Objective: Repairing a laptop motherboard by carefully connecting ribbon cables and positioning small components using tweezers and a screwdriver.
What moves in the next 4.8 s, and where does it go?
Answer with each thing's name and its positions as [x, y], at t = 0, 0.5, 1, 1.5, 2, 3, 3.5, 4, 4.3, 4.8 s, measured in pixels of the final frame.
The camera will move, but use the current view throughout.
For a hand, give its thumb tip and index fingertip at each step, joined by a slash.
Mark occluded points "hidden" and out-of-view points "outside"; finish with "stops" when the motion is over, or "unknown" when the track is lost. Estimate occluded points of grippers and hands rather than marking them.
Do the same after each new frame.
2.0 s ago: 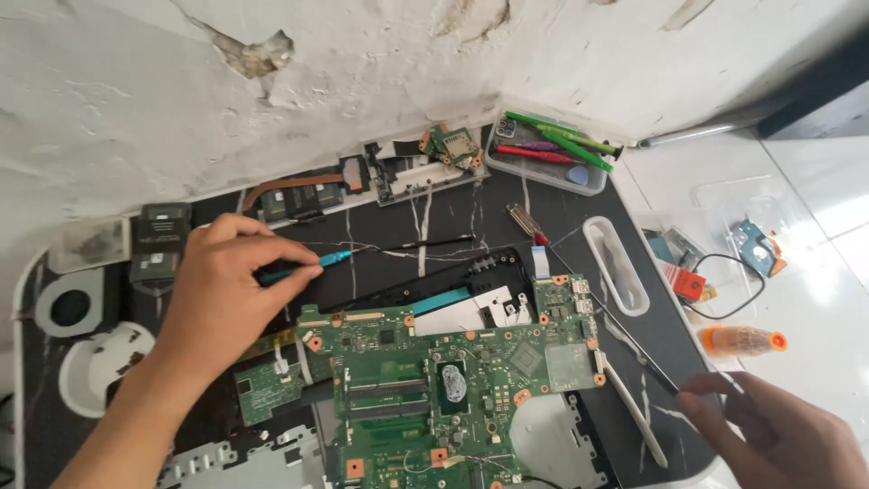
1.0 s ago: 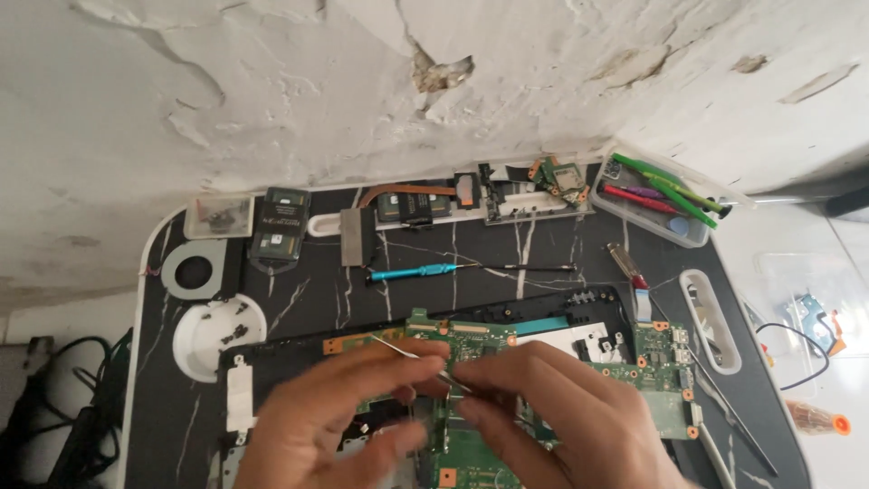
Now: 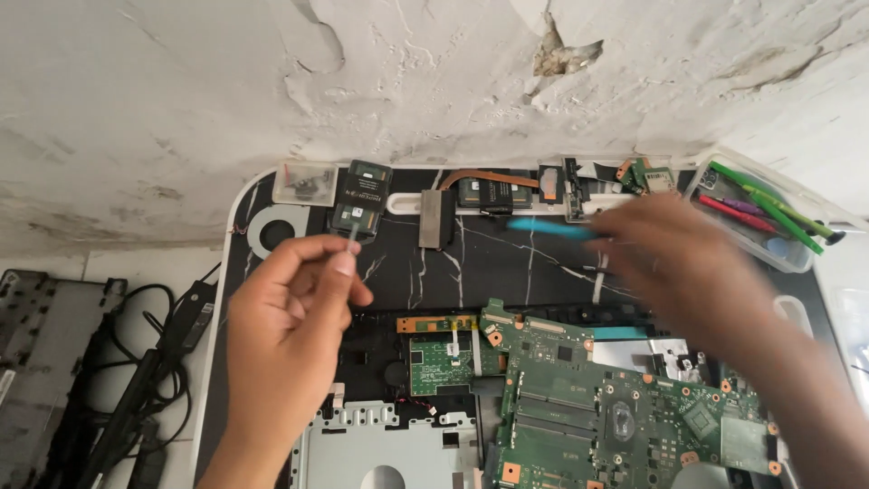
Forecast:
blue precision screwdriver: [550, 228] [754, 214] [732, 238] [716, 224] stops
flat metal pry tool: [352, 239] [308, 235] [307, 240] [383, 356] [412, 404] [399, 405] [390, 424] [382, 444] [376, 457] [400, 465]
green laptop motherboard: [614, 412] [614, 412] [614, 412] [614, 412] [614, 412] [608, 408] [613, 428] [574, 426] [555, 425] [580, 440]
metal tweezers: hidden hidden hidden hidden hidden hidden hidden hidden [739, 365] [729, 323]
left hand: [351, 269]/[360, 255] [314, 242]/[336, 249] [314, 254]/[329, 260] [412, 374]/[413, 392] [448, 420]/[453, 405] [431, 439]/[428, 437] unknown
right hand: [602, 253]/[592, 229] [803, 247]/[804, 232] [797, 271]/[791, 255] [848, 481]/[840, 486] outside [774, 443]/[767, 416] [761, 435]/[740, 414] [779, 395]/[761, 363] [742, 361]/[742, 349] [745, 336]/[751, 332]

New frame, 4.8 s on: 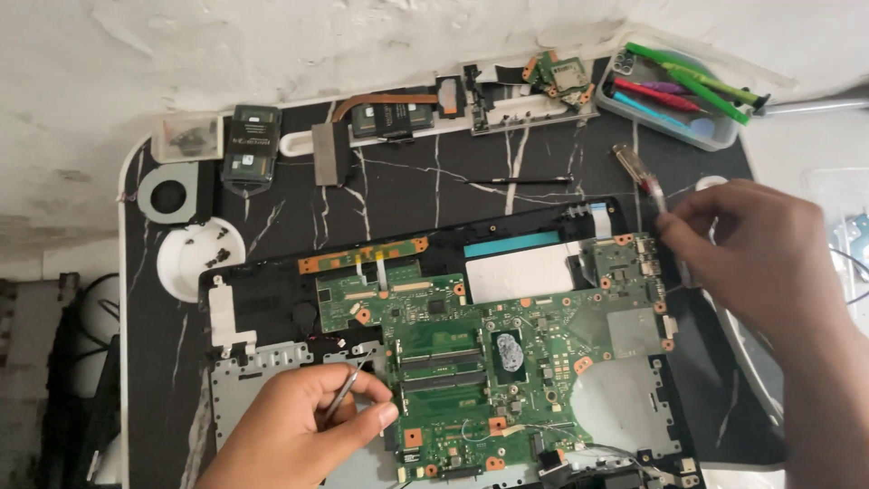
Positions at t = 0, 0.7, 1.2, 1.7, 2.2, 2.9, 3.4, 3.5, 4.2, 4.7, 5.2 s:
flat metal pry tool: [339, 395] [326, 216] [370, 273] [399, 311] [422, 317] [409, 309] [410, 309] [410, 313] stops
metal tweezers: [664, 217] [648, 263] [585, 352] [550, 333] [537, 331] [532, 312] [538, 313] [539, 318] stops
left hand: [383, 419]/[388, 416] [328, 235]/[376, 251] [367, 294]/[399, 262] [384, 318]/[408, 290] [405, 322]/[424, 298] [396, 312]/[406, 299] [407, 319]/[409, 306] stops
right hand: [678, 228]/[686, 224] [672, 290]/[668, 245] [602, 367]/[593, 331] [567, 350]/[556, 325] [557, 348]/[544, 320] [550, 328]/[539, 309] [553, 328]/[541, 310] [553, 328]/[543, 309] [550, 329]/[538, 309] [547, 328]/[540, 313] [547, 327]/[538, 316]

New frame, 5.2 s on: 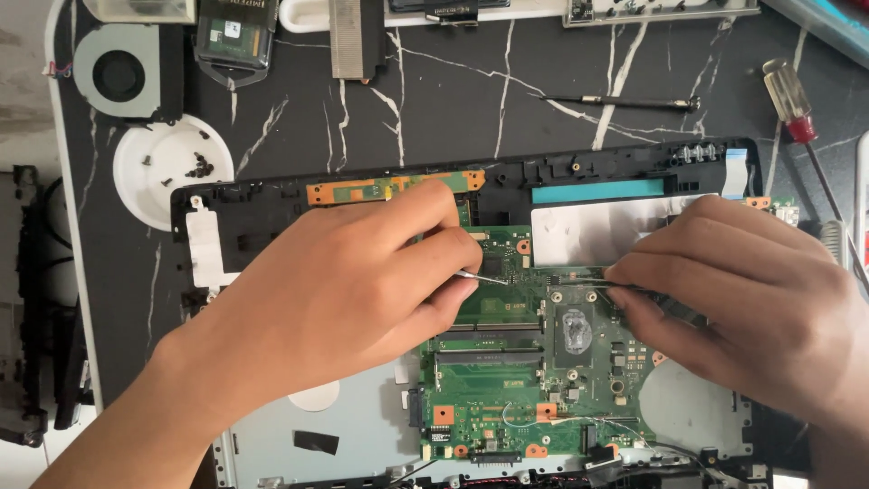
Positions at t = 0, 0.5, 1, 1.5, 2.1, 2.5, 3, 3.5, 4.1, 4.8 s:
flat metal pry tool: [464, 273] [464, 274] [481, 288] [525, 284] [500, 277] [529, 280] [524, 281] [493, 275] [522, 273] [523, 285]
left hand: [454, 274]/[455, 265] [454, 276]/[454, 267] [464, 286]/[464, 278] [480, 283]/[487, 286] [481, 277]/[494, 281] [485, 281]/[493, 282] [485, 279]/[474, 292] [482, 281]/[472, 293] [479, 275]/[475, 282] [482, 280]/[471, 291]

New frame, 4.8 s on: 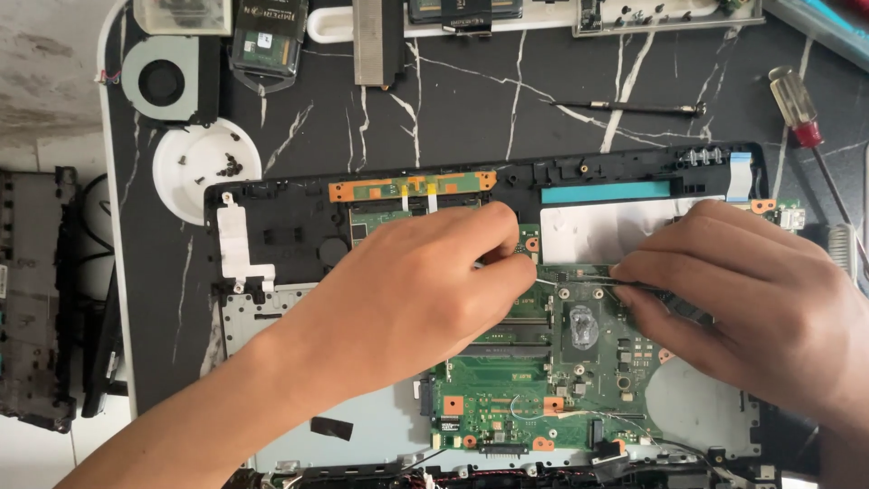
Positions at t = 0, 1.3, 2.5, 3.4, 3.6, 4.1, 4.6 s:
flat metal pry tool: [538, 280] [323, 148] [382, 221] [457, 140] [454, 184] [457, 209] [465, 205]
metal tweezers: [625, 283] [624, 280] [621, 280] [619, 289] [619, 292] [612, 298] [616, 301]
left hand: [498, 275]/[487, 284] [295, 186]/[316, 147] [372, 189]/[368, 265] [414, 100]/[465, 223] [392, 104]/[438, 247] [428, 160]/[449, 243] [444, 161]/[457, 236]
right hand: [637, 295]/[628, 277] [637, 296]/[626, 277] [634, 297]/[622, 274] [633, 308]/[624, 285] [632, 304]/[624, 286] [633, 314]/[620, 293] [634, 321]/[622, 296]

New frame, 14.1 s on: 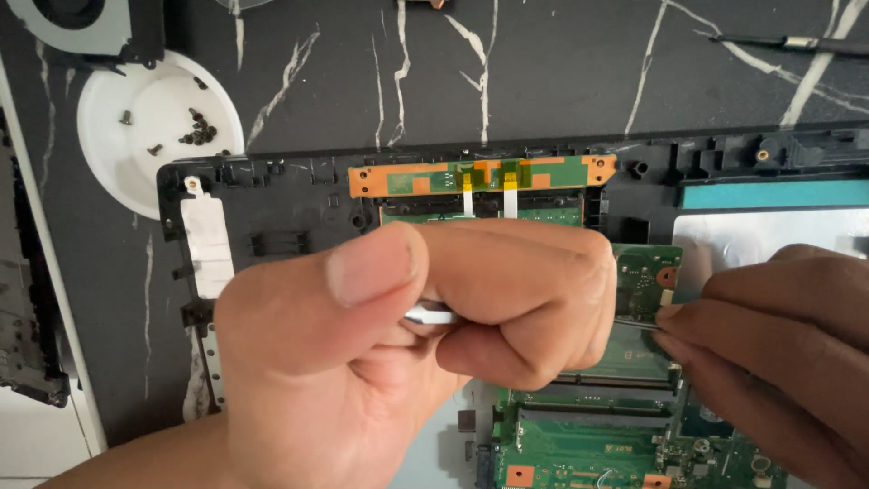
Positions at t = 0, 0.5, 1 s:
right hand: [696, 378]/[664, 347] [687, 366]/[663, 330] [672, 344]/[660, 322]

